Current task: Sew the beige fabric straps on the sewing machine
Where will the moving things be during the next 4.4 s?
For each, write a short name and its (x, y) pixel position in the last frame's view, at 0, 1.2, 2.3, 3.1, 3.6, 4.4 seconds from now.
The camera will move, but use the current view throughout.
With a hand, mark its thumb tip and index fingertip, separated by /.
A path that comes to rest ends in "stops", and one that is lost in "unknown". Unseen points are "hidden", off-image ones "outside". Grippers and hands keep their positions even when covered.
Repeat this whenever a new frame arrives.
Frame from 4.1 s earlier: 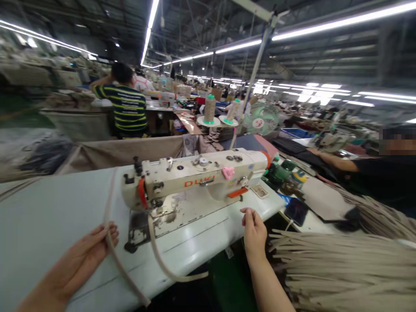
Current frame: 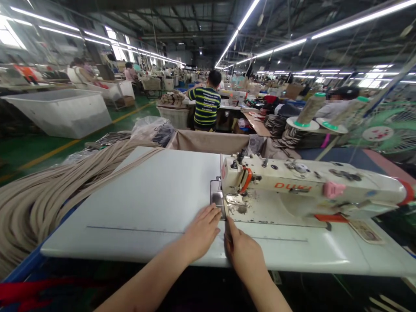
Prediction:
beige fabric strap: (226, 211) (225, 203) (222, 179) (221, 177) (209, 169) (204, 176)
small metal thread snips: (228, 236) (252, 237) (296, 168) (273, 233) (269, 232) (267, 231)
left hand: (217, 227)/(222, 212) (230, 235)/(229, 211) (223, 215)/(227, 202) (218, 199)/(224, 195) (223, 193)/(226, 191) (217, 200)/(220, 202)
right hand: (230, 236)/(228, 217) (254, 234)/(249, 227) (287, 167)/(292, 159) (268, 221)/(267, 225) (266, 222)/(265, 230) (265, 223)/(265, 229)

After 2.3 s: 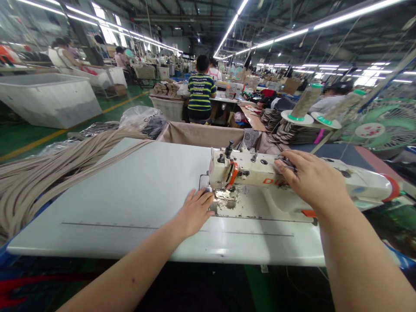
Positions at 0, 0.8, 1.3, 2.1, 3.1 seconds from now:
beige fabric strap: (212, 173) (210, 172) (198, 163) (193, 170) (197, 225)
small metal thread snips: (286, 163) (259, 229) stops
left hand: (211, 210)/(216, 196) (207, 194)/(214, 190) (212, 187)/(215, 186) (206, 195)/(208, 197) (215, 223)/(216, 207)
right hand: (277, 161)/(283, 154) (255, 217)/(254, 220) (253, 217)/(253, 225) (253, 218)/(252, 224) (256, 221)/(253, 223)

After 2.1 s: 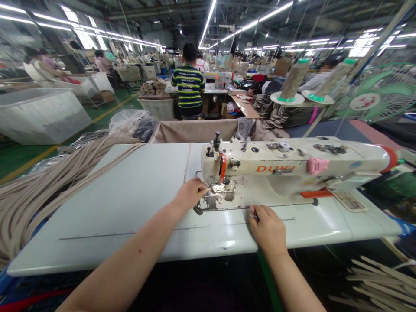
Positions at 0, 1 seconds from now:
beige fabric strap: (187, 168) (197, 222)
left hand: (204, 191)/(206, 193) (215, 217)/(215, 201)

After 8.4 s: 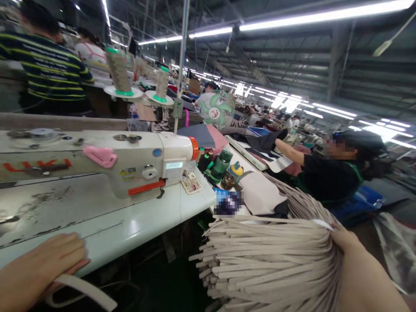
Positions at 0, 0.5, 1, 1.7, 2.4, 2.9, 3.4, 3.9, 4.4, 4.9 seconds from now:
beige fabric strap: hidden (84, 276) (84, 273) outside outside outside outside outside outside outside
tied bundle of beige straps: hidden (288, 281) (300, 308) outside stops
small metal thread snips: hidden hidden hidden hidden hidden outside outside (6, 256) (12, 250) (13, 252)

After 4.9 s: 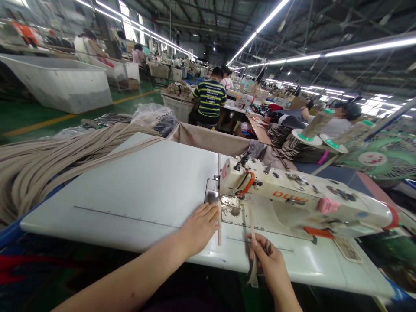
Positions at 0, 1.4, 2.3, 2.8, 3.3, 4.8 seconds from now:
beige fabric strap: (220, 208) (222, 176) (220, 174) (219, 170) (219, 167) (174, 177)
beige fabric strap: (253, 241) (246, 242) (220, 226) (219, 225) (223, 222) (221, 213)
small metal thread snips: (266, 247) (255, 259) (225, 231) (224, 228) (228, 225) (204, 211)
left hand: (219, 225)/(222, 210) (215, 211)/(221, 203) (222, 187)/(223, 178) unknown
right hand: (252, 237)/(247, 236) (245, 248)/(240, 251) (221, 231)/(219, 218) (222, 228)/(220, 215) (224, 225)/(225, 214) (197, 212)/(200, 216)

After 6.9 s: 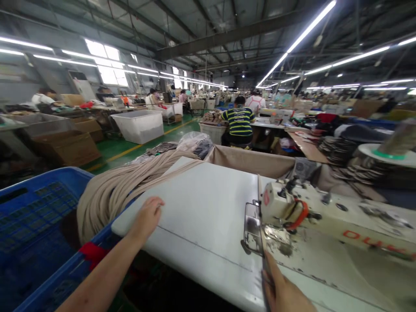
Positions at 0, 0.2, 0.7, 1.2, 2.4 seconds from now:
beige fabric strap: hidden (264, 245) (267, 254) (277, 288) (274, 247)
small metal thread snips: hidden (266, 279) (267, 285) (275, 292) (294, 287)
left hand: (158, 207)/(163, 204) (212, 228)/(219, 227) (258, 262)/(268, 251) (262, 273)/(270, 251) (267, 281)/(269, 249)

